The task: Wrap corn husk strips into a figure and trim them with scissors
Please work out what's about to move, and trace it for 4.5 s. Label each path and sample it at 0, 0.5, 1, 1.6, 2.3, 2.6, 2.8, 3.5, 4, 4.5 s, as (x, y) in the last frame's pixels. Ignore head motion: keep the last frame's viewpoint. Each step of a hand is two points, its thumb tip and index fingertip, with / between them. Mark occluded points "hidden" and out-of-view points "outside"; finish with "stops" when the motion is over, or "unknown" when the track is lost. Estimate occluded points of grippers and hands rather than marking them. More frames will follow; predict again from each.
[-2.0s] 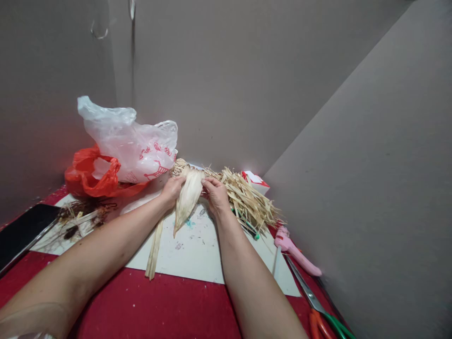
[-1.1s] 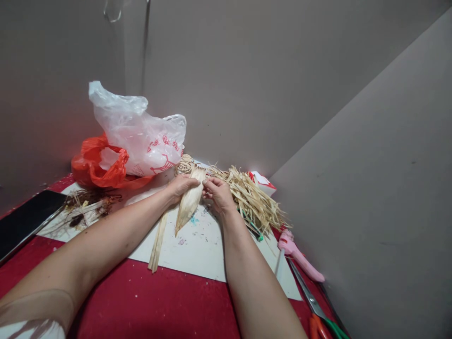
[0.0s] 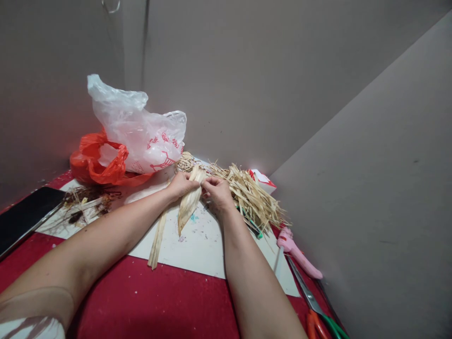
wide pale corn husk: (190, 198) (194, 187) (192, 193) (196, 197) (195, 198) (196, 194) (195, 186) (193, 194) (194, 197) (199, 196)
left hand: (201, 187)/(202, 185) (197, 176)/(196, 174) (203, 178)/(199, 175) (206, 184)/(206, 181) (206, 184)/(204, 183) (206, 180)/(202, 179) (199, 174)/(195, 173) (201, 178)/(200, 175) (205, 181)/(203, 181) (209, 182)/(202, 182)
right hand: (201, 184)/(202, 185) (221, 176)/(222, 176) (267, 163)/(272, 174) (206, 180)/(211, 183) (204, 184)/(208, 187) (209, 183)/(212, 186) (218, 174)/(220, 176) (239, 170)/(241, 166) (202, 182)/(204, 184) (209, 184)/(211, 187)

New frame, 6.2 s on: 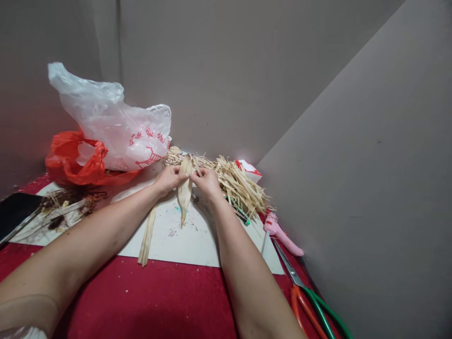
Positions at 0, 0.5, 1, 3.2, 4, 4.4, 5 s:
wide pale corn husk: (184, 188) (177, 165) (182, 183) (185, 181) (190, 182) (190, 181) (185, 179)
left hand: (194, 177)/(191, 176) (187, 169)/(183, 168) (191, 172)/(183, 172) (189, 171)/(182, 170) (193, 177)/(186, 179) (194, 172)/(186, 175) (183, 168)/(181, 170)
right hand: (191, 176)/(196, 180) (240, 161)/(244, 165) (211, 164)/(217, 168) (240, 162)/(246, 164) (191, 177)/(195, 182) (204, 174)/(205, 178) (291, 149)/(283, 149)

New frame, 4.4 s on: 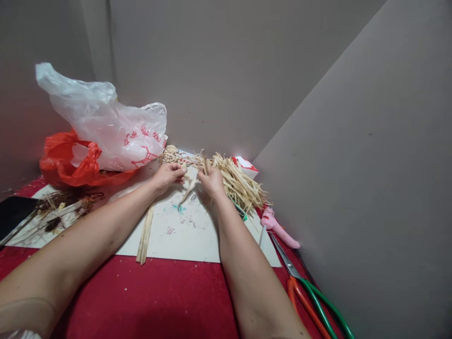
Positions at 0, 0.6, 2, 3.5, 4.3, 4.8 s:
wide pale corn husk: (186, 179) (182, 177) (188, 177) (250, 170) hidden hidden
long folded corn husk: (145, 234) (145, 234) (145, 234) (145, 234) (171, 207) (189, 170)
left hand: (190, 171)/(182, 174) (180, 167)/(177, 169) (188, 178)/(185, 169) (177, 161)/(174, 158) (175, 154)/(175, 149) (180, 164)/(179, 171)
right hand: (200, 172)/(202, 176) (285, 144)/(276, 145) (195, 176)/(195, 180) (259, 175)/(252, 168) (174, 184)/(176, 187) (208, 166)/(210, 170)

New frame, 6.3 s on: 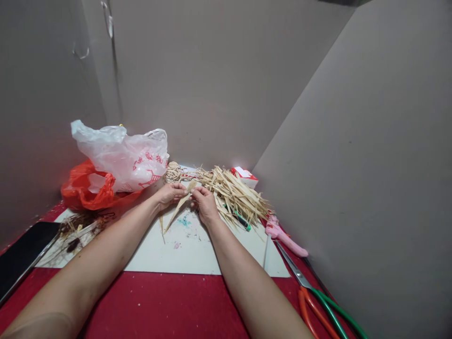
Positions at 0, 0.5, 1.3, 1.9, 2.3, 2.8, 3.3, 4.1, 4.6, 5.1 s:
long folded corn husk: (180, 204) (182, 203) (179, 203) (180, 205) (181, 204) (175, 184) (177, 200) (189, 204) (179, 183) (184, 202)
left hand: (189, 193)/(185, 191) (189, 193)/(185, 190) (189, 195)/(182, 194) (188, 196)/(182, 197) (190, 192)/(183, 192) (177, 181)/(173, 178) (185, 185)/(178, 185) (191, 196)/(186, 196) (183, 188)/(178, 186) (187, 190)/(183, 191)
right hand: (190, 190)/(195, 192) (189, 191)/(194, 193) (189, 192)/(192, 193) (188, 195)/(192, 195) (191, 195)/(194, 195) (235, 181)/(239, 186) unknown

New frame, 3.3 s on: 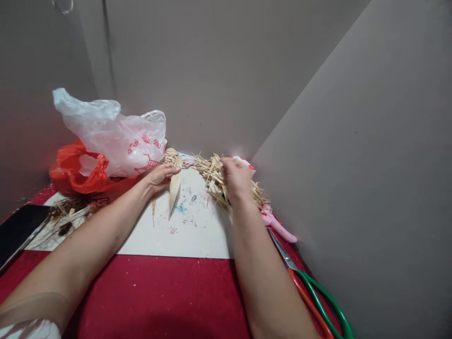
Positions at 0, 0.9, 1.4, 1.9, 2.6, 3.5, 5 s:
long folded corn husk: (174, 186) (186, 190) (177, 169) (181, 188) (187, 189) (263, 175) hidden
left hand: (183, 171)/(176, 171) (189, 182)/(184, 182) (181, 174)/(176, 172) (185, 177)/(180, 178) (188, 181)/(182, 182) (178, 169)/(174, 170) (172, 160)/(174, 162)

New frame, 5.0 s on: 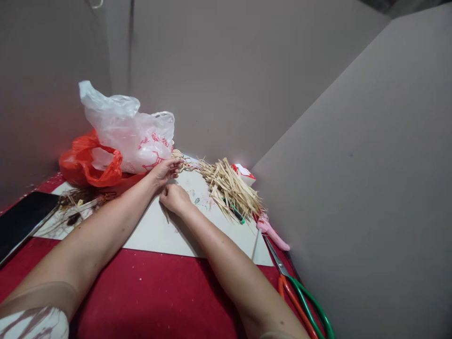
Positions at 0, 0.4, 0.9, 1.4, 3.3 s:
narrow pointed corn husk strip: (166, 203) (196, 189) (188, 195) (192, 203) (186, 183)
left hand: (181, 161)/(182, 162) (186, 165)/(183, 168) (195, 179)/(190, 180) (199, 189)/(194, 189) (193, 177)/(191, 172)
right hand: (162, 197)/(163, 198) (196, 184)/(197, 187) (196, 185)/(197, 187) (197, 186)/(199, 187) (221, 170)/(219, 178)

